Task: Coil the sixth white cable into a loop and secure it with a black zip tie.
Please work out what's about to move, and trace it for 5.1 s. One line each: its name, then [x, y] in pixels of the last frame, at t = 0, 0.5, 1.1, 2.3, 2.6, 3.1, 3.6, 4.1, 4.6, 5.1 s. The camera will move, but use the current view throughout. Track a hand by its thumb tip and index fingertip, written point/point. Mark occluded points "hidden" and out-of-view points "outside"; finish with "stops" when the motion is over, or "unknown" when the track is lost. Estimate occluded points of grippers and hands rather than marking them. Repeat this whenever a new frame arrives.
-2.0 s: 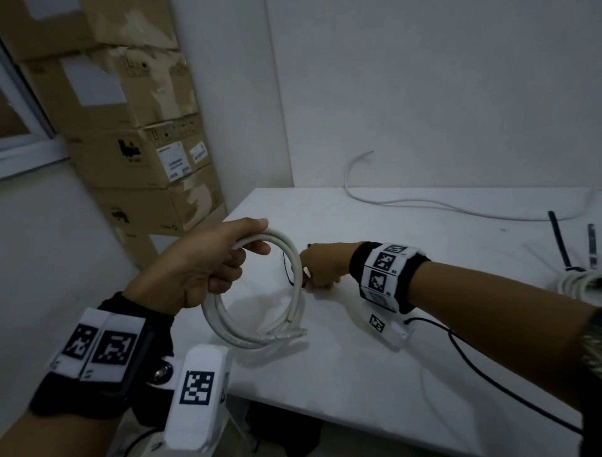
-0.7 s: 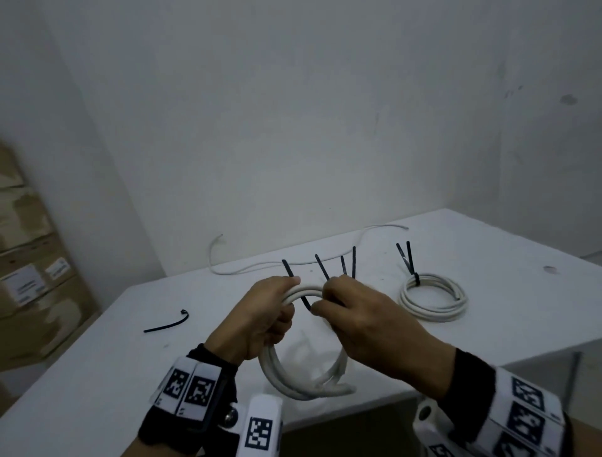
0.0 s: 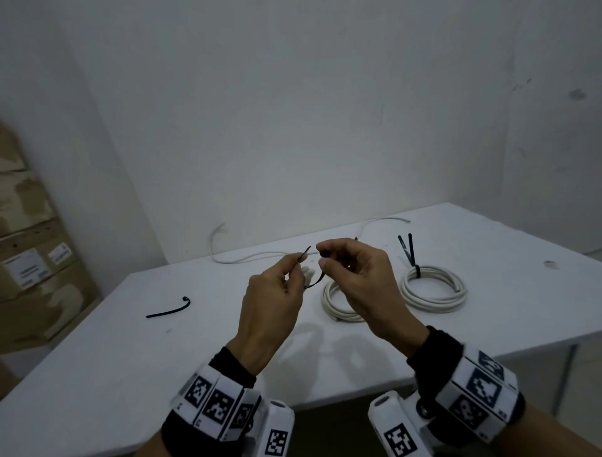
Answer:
thick white coiled cable: [307, 276] [232, 324] [233, 334] [230, 353] [230, 355] [231, 350] [232, 350] [306, 346] [321, 345] [317, 352]
black zip tie: [311, 283] [310, 284] [312, 289] [310, 304] [309, 307] [311, 306] [316, 310] [315, 300] [314, 278] [314, 279]
left hand: [298, 263]/[311, 252] [302, 270]/[306, 254] [301, 274]/[304, 265] [294, 286]/[296, 291] [296, 290]/[295, 294] [300, 288]/[298, 284] [302, 295]/[301, 286] [299, 277]/[319, 278] [302, 265]/[329, 281] [308, 263]/[316, 292]
right hand: [321, 259]/[316, 248] [319, 266]/[311, 253] [325, 271]/[316, 259] [322, 288]/[314, 275] [321, 287]/[313, 275] [323, 286]/[314, 275] [324, 293]/[313, 282] [313, 280]/[313, 280] [298, 247]/[305, 249] [306, 241]/[309, 248]

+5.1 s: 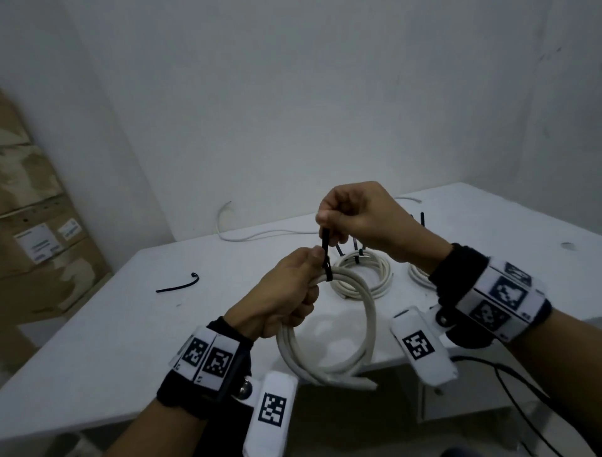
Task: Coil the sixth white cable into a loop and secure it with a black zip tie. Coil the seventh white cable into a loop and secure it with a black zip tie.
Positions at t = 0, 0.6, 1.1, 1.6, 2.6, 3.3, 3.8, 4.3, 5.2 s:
thick white coiled cable: [327, 328] [321, 316] [338, 350] [312, 321] [365, 270] [441, 258] stops
black zip tie: [326, 254] [321, 255] [330, 266] [298, 266] [357, 216] [428, 219] [425, 224] [422, 229] [422, 229]
thin white cable: [306, 233] [306, 233] [306, 233] [306, 233] [306, 233] [306, 233] [306, 233] [306, 233] [334, 241]
left hand: [320, 239]/[327, 269] [310, 264]/[314, 270] [325, 278]/[330, 295] [294, 275]/[294, 282] [391, 306]/[379, 274] [468, 267]/[429, 248] [458, 265]/[415, 237] [331, 223]/[321, 224] [311, 242]/[310, 230]
right hand: [318, 216]/[322, 223] [310, 222]/[315, 230] [315, 228]/[323, 236] [336, 272]/[334, 253] [403, 265]/[401, 256] [472, 251]/[473, 253] [468, 246]/[481, 244] [367, 210]/[366, 207] [356, 229]/[360, 224]

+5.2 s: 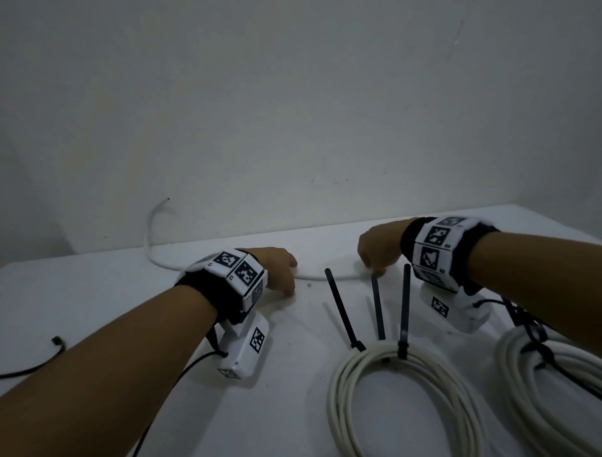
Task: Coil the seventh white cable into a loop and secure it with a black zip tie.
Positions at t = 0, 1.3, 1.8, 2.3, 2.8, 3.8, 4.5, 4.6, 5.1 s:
thin white cable: [329, 279] outside hidden hidden hidden outside outside outside outside
right hand: [372, 271]/[378, 262] outside unknown

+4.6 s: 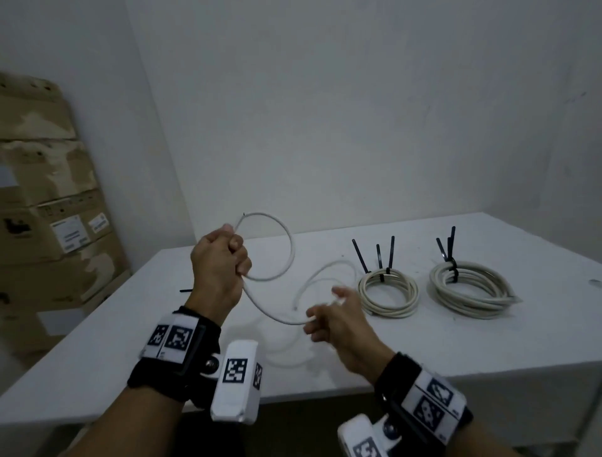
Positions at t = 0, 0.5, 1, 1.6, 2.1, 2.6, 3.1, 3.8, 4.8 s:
thin white cable: [263, 269] [289, 289] [296, 291] [298, 282] [311, 270] [263, 235] [294, 266] [325, 289] [331, 291]
left hand: [229, 236]/[227, 232] [269, 261]/[268, 265] [287, 254]/[286, 266] [306, 242]/[295, 250] [305, 223]/[301, 230] [239, 216]/[246, 224] [272, 252]/[280, 264] [313, 261]/[315, 267] [312, 269]/[310, 283]
right hand: [318, 313]/[330, 288] [321, 261]/[299, 248] [317, 252]/[303, 253] [315, 240]/[316, 249] [307, 221]/[305, 220] [316, 304]/[324, 316] [328, 263]/[325, 262] [341, 254]/[332, 267] [347, 256]/[339, 265]

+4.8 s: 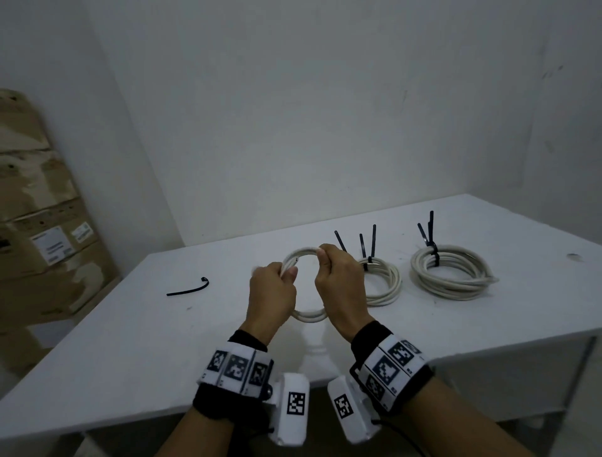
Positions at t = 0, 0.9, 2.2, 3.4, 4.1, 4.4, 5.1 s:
thin white cable: [309, 285] [273, 307] [159, 302] [318, 297] [334, 299] [324, 285] [288, 271]
black zip tie: [190, 290] [190, 290] [181, 293] [317, 265] [339, 266] [335, 265] [333, 267]
left hand: [289, 264]/[288, 278] [256, 276]/[267, 287] [146, 275]/[142, 278] [304, 256]/[316, 270] [324, 251]/[330, 258] [315, 244]/[323, 249] [314, 267]/[317, 245]
right hand: [321, 249]/[314, 258] [261, 268]/[255, 265] [210, 289]/[212, 287] [335, 303]/[334, 294] [336, 262]/[351, 243] [333, 254]/[344, 243] [328, 260]/[337, 249]

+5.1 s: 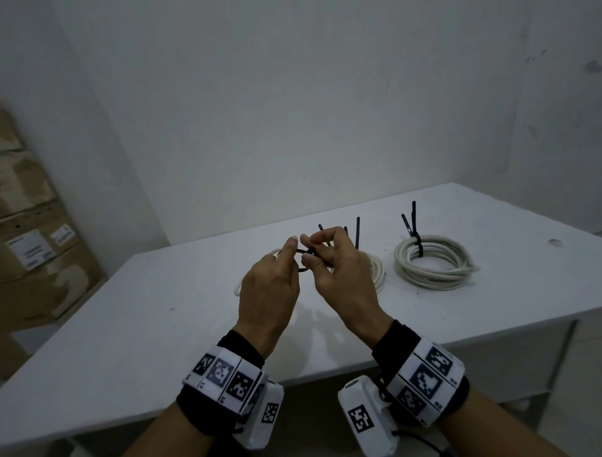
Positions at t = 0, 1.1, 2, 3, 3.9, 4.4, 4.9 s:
thin white cable: [265, 269] [304, 263] [270, 284] [315, 317] [336, 325] [332, 322] [316, 294]
black zip tie: [304, 264] [310, 270] [318, 276] [317, 279] [330, 259] [330, 260] [288, 238]
left hand: [292, 263]/[295, 240] [300, 259]/[303, 248] [312, 272]/[312, 258] [313, 259]/[324, 266] [335, 264]/[323, 280] [337, 267]/[325, 279] [298, 250]/[302, 261]
right hand: [305, 256]/[312, 244] [311, 256]/[323, 249] [317, 263]/[325, 254] [313, 251]/[314, 253] [321, 216]/[326, 226] [326, 220]/[330, 231] [337, 282]/[332, 276]

